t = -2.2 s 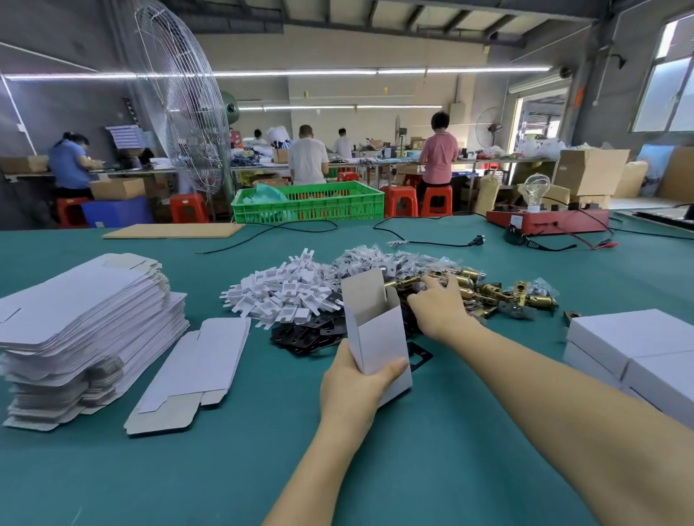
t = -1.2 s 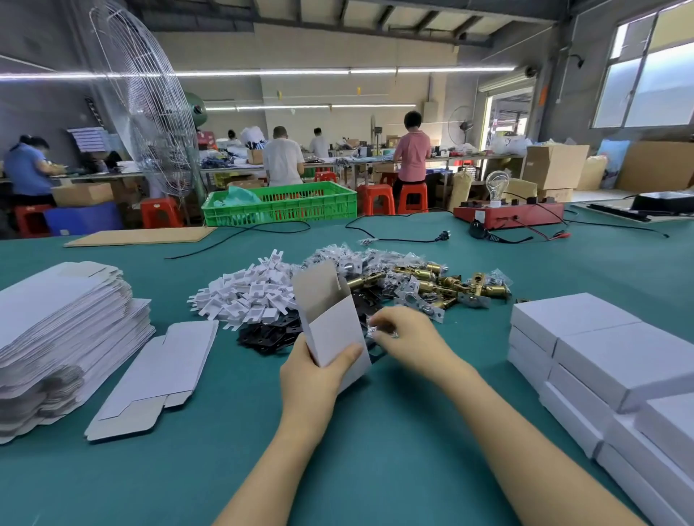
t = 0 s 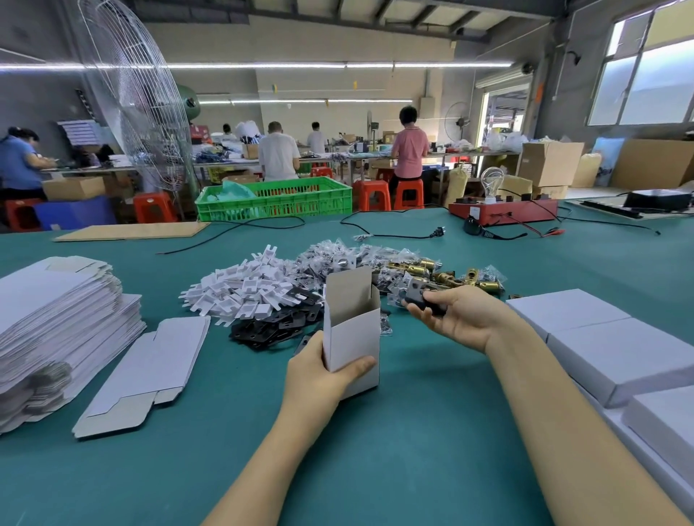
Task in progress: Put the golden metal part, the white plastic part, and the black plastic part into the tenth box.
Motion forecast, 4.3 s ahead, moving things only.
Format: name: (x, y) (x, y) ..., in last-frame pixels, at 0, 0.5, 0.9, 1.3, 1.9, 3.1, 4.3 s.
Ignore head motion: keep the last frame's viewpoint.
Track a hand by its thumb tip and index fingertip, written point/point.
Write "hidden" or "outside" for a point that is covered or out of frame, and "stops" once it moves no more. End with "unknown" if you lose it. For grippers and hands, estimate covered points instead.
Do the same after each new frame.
white cardboard box: (352, 334) (365, 340) (366, 349) (364, 353) (352, 342) (380, 344) (354, 340)
black plastic plate: (423, 299) (405, 263) (372, 307) (362, 330) hidden hidden hidden
left hand: (370, 360)/(352, 333) (381, 371)/(370, 339) (387, 383)/(380, 347) (385, 385)/(377, 357) (372, 363)/(361, 340) (391, 377)/(381, 341) (368, 345)/(358, 324)
right hand: (420, 297)/(412, 298) (407, 265)/(417, 243) (379, 300)/(361, 292) (368, 310)/(349, 308) (432, 290)/(429, 286) (449, 236)/(449, 220) (400, 252)/(389, 275)

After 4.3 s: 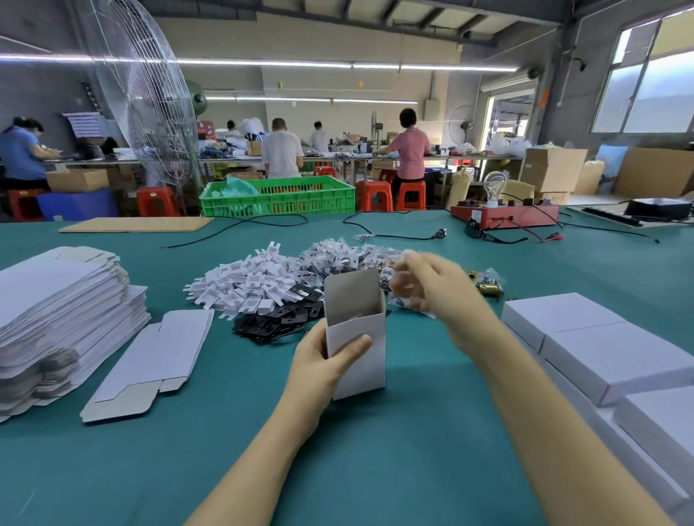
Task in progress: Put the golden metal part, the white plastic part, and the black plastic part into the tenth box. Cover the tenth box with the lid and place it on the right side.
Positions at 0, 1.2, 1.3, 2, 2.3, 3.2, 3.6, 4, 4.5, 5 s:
white cardboard box: (356, 336) (376, 351) (378, 351) (375, 352) (376, 361) stops
left hand: (370, 342)/(360, 321) (349, 319)/(364, 298) (348, 316)/(363, 296) (344, 314)/(361, 296) (346, 314)/(363, 309) (348, 313)/(356, 307) (345, 311)/(360, 308) (346, 315)/(365, 314) (353, 321)/(366, 321) (352, 327)/(362, 321)
right hand: (403, 252)/(391, 274) (393, 307)/(351, 313) (393, 305)/(350, 317) (386, 309)/(372, 290) (398, 308)/(377, 309) (385, 312)/(383, 308) (383, 312)/(377, 314) (384, 313)/(380, 311) (384, 317)/(381, 312) (380, 322)/(379, 320)

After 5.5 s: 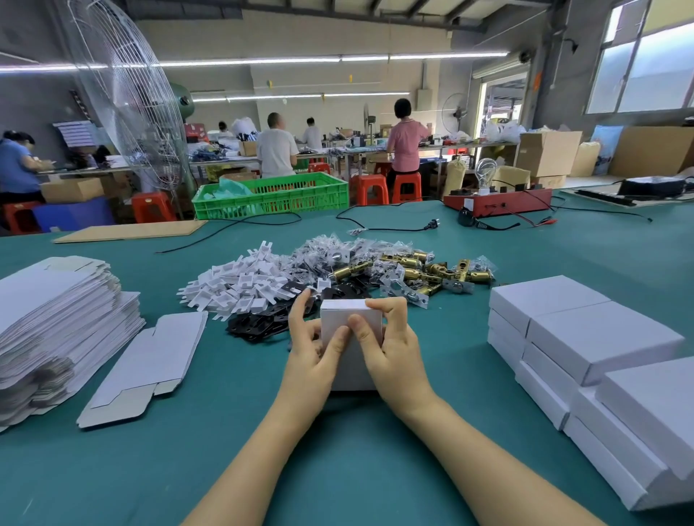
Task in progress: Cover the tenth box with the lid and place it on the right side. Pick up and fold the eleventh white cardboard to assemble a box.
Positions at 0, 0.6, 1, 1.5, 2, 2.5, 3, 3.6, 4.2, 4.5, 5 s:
white cardboard box: (351, 344) (360, 335) (372, 316) (539, 254) (536, 285) (572, 290) stops
white cardboard box blank: (147, 364) (147, 364) (147, 364) (147, 364) (147, 364) (147, 364) (147, 364) (151, 363) (325, 328) (365, 359) (365, 345)
left hand: (346, 328)/(324, 294) (329, 330)/(337, 331) (321, 309)/(333, 325) (329, 312)/(338, 323) (329, 313)/(340, 327) (307, 310)/(339, 330) (284, 327)/(293, 332) (186, 357)/(160, 365) (269, 324)/(283, 362) (328, 343)/(332, 349) (343, 346)/(335, 326)
right hand: (351, 318)/(364, 311) (331, 375)/(357, 300) (355, 340)/(378, 294) (510, 270)/(564, 248) (515, 294)/(537, 273) (477, 268)/(507, 260) (411, 331)/(405, 333) (413, 331)/(405, 338) (411, 317)/(408, 338) (398, 321)/(407, 313) (407, 298)/(416, 274)

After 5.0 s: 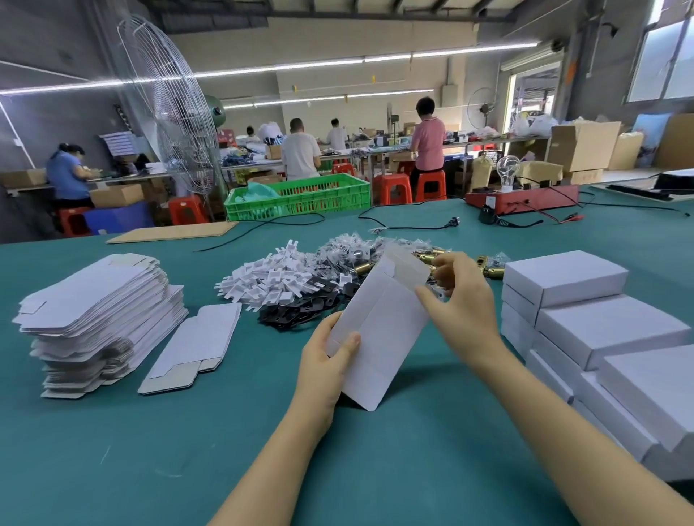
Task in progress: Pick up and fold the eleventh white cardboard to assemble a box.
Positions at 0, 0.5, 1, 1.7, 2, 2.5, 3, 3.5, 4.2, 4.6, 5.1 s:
white cardboard box blank: (380, 328) (395, 326) (398, 324) (388, 313) (380, 311) (351, 301) (386, 318) (394, 315) (373, 318) (378, 327) (382, 327)
left hand: (361, 331)/(354, 314) (359, 321)/(367, 309) (385, 322)/(353, 296) (410, 363)/(357, 313) (405, 338)/(351, 305) (392, 332)/(337, 294) (372, 308)/(369, 297) (384, 316)/(366, 265) (345, 262)/(338, 268) (352, 292)/(372, 264) (356, 289)/(374, 255)
right hand: (420, 289)/(428, 267) (406, 299)/(422, 287) (402, 287)/(414, 275) (370, 293)/(398, 297) (382, 262)/(386, 257) (341, 301)/(350, 281) (393, 267)/(389, 280) (436, 255)/(411, 249) (409, 263)/(376, 264) (405, 265)/(379, 269) (391, 267)/(366, 275)

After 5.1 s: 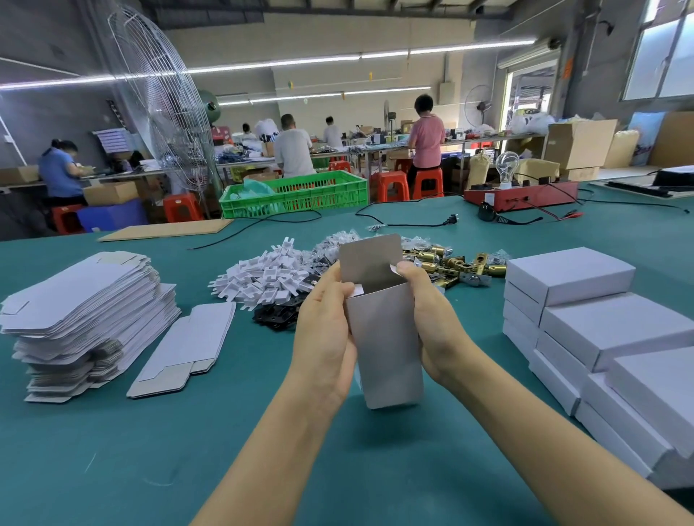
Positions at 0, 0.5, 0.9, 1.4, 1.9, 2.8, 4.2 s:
white cardboard box blank: (383, 329) (386, 334) (386, 340) (385, 340) (386, 339) (387, 344) (386, 349)
left hand: (355, 288)/(374, 253) (356, 284)/(367, 257) (349, 275)/(370, 268) (351, 266)/(364, 272) (352, 274)/(362, 261) (364, 275)/(372, 271) (360, 288)/(378, 285)
right hand: (391, 265)/(365, 274) (401, 265)/(387, 248) (406, 269)/(389, 272) (390, 264)/(377, 272) (387, 269)/(380, 264) (379, 279)/(390, 274) (393, 275)/(383, 274)

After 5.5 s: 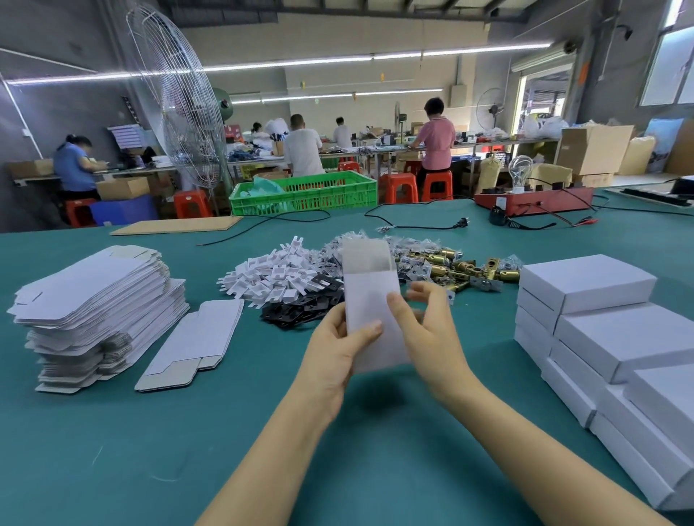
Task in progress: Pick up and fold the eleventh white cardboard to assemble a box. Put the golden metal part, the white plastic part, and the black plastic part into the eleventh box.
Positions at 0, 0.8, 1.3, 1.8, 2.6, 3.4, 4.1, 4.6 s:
white cardboard box blank: (374, 309) (362, 334) (348, 325) (346, 322) (346, 322) (387, 326) (384, 323) (380, 324)
golden metal latch: hidden hidden hidden hidden (438, 317) (456, 230) (405, 270) (387, 289)
left hand: (382, 327)/(376, 304) (385, 350)/(371, 327) (366, 328)/(353, 317) (363, 326)/(352, 315) (362, 325)/(351, 314) (396, 367)/(388, 348) (393, 362)/(385, 339) (394, 355)/(382, 339)
right hand: (389, 293)/(398, 289) (385, 334)/(381, 319) (469, 292)/(456, 279) (430, 300)/(431, 294) (445, 323)/(434, 304) (466, 216)/(461, 233) (420, 227)/(425, 236) (373, 256)/(391, 248)

